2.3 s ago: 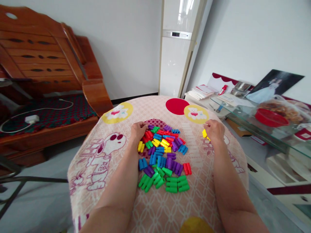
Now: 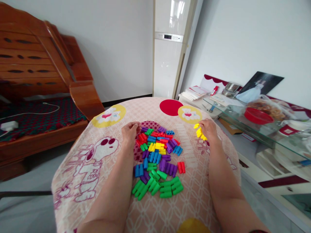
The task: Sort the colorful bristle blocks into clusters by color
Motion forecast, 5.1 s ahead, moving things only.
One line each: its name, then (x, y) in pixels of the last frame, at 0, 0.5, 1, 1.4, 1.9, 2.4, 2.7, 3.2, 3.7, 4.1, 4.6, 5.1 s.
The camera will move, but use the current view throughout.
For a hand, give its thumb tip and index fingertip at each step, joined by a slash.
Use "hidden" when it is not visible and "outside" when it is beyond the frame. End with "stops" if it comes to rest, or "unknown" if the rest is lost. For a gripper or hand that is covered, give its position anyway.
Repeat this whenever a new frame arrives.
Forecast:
yellow block: (162, 151) (162, 151) (162, 151) (162, 151) (163, 151) (169, 151) (181, 143) (192, 139) (195, 132) (195, 133) (195, 133) hidden
yellow block: (159, 146) (159, 146) (159, 146) (159, 146) (159, 146) (159, 146) (159, 146) (159, 146) (159, 146) (159, 146) (158, 149) (197, 134)
right hand: (201, 124)/(198, 126) (195, 127)/(195, 124) (180, 127)/(177, 125) (162, 152)/(162, 154) (161, 153)/(163, 150) (167, 150)/(168, 151) (182, 141)/(180, 139) (195, 137)/(193, 137) (199, 130)/(198, 131) (166, 138)/(161, 138) (159, 147)/(157, 142) (198, 135)/(195, 131)

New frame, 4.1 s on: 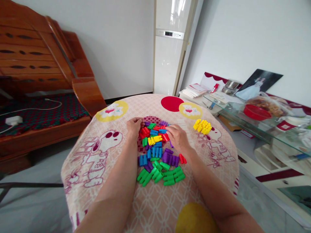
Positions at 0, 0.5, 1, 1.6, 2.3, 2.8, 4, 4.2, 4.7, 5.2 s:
yellow block: (158, 138) (162, 138) (197, 127) (196, 128) (197, 128) hidden hidden hidden hidden hidden
yellow block: (151, 140) (151, 140) (151, 140) (151, 140) (161, 136) hidden hidden (197, 129) hidden hidden
blue block: (172, 126) (172, 126) (172, 126) (172, 126) (172, 126) (172, 126) (172, 126) (172, 126) (172, 126) (161, 124)
left hand: (141, 121)/(144, 119) (141, 121)/(143, 119) (141, 121)/(143, 119) (141, 121)/(143, 119) (141, 121)/(143, 119) (141, 121)/(143, 119) (141, 121)/(143, 119) (140, 121)/(142, 119) (137, 121)/(138, 119) (135, 120)/(137, 119)
right hand: (168, 132)/(164, 131) (161, 140)/(159, 136) (198, 130)/(196, 126) (199, 127)/(198, 125) (162, 138)/(159, 138) unknown

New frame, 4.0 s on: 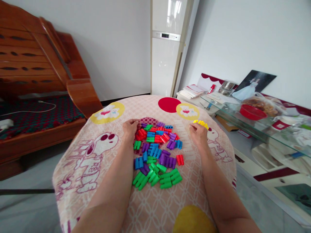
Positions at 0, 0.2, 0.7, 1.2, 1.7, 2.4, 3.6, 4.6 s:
blue block: (169, 127) (169, 127) (169, 127) (158, 126) (175, 119) stops
blue block: hidden hidden (142, 148) (142, 148) (142, 148) (144, 154) (177, 121) (176, 120)
blue block: (179, 144) (179, 144) (179, 144) (179, 144) (179, 144) (179, 144) (179, 144) (164, 130)
right hand: (190, 127)/(188, 126) (175, 130)/(174, 125) (146, 133)/(143, 130) (159, 127)/(159, 127) (176, 122)/(175, 121) (145, 158)/(145, 153) (179, 118)/(179, 121) (166, 131)/(165, 133)

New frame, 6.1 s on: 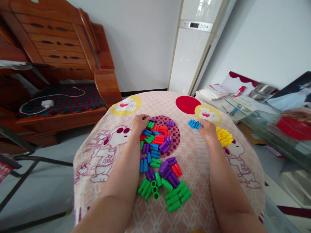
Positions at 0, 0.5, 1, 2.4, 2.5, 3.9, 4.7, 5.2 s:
blue block: (155, 147) (155, 147) (161, 141) (194, 126) (193, 126) (193, 126) hidden hidden
blue block: (147, 133) (147, 133) (147, 133) (147, 133) (147, 133) (160, 121) (187, 126) (195, 126)
left hand: (148, 119)/(149, 117) (148, 119)/(150, 117) (148, 119)/(150, 117) (148, 119)/(150, 118) (148, 119)/(150, 118) (163, 124)/(164, 122) (162, 121)/(162, 117) (150, 116)/(149, 116)
right hand: (202, 126)/(200, 120) (157, 148)/(155, 148) (161, 147)/(159, 144) (192, 128)/(193, 129) (190, 127)/(191, 129) (166, 129)/(166, 130) (188, 126)/(185, 124) (198, 127)/(196, 125)

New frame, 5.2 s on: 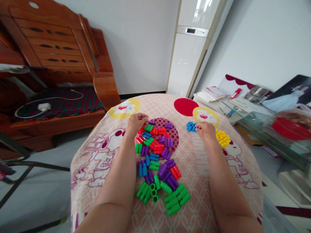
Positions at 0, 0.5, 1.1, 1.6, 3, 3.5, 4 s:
blue block: (147, 135) (147, 135) (152, 135) (162, 129) (186, 129) hidden hidden
blue block: (155, 157) (155, 157) (155, 157) (155, 157) (155, 157) (153, 146) (198, 126)
left hand: (148, 119)/(148, 118) (146, 135)/(145, 132) (151, 139)/(151, 135) (161, 133)/(162, 127) (143, 119)/(143, 117) stops
right hand: (197, 129)/(194, 127) (187, 125)/(186, 127) (170, 133)/(168, 135) (169, 131)/(167, 133) (165, 148)/(165, 152) (156, 149)/(158, 149) (201, 128)/(200, 128)

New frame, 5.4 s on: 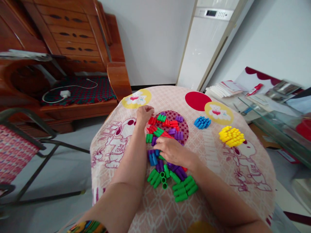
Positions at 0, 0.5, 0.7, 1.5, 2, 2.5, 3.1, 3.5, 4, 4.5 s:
blue block: (157, 152) (156, 148) (165, 134) (210, 126) (210, 126) (209, 126) hidden hidden hidden hidden
blue block: (153, 159) (153, 159) (153, 159) (153, 159) (153, 159) (155, 156) (208, 126) stops
green block: (164, 180) (164, 180) (164, 180) (164, 180) (164, 180) (164, 180) (164, 180) (164, 180) (168, 164) (171, 154)
right hand: (160, 151)/(155, 153) (160, 148)/(156, 150) (169, 136)/(164, 136) (212, 127)/(209, 121) (182, 133)/(180, 131) (157, 155)/(159, 155) (210, 128)/(207, 127) (193, 133)/(190, 132) (151, 177)/(154, 179) (181, 136)/(180, 132)

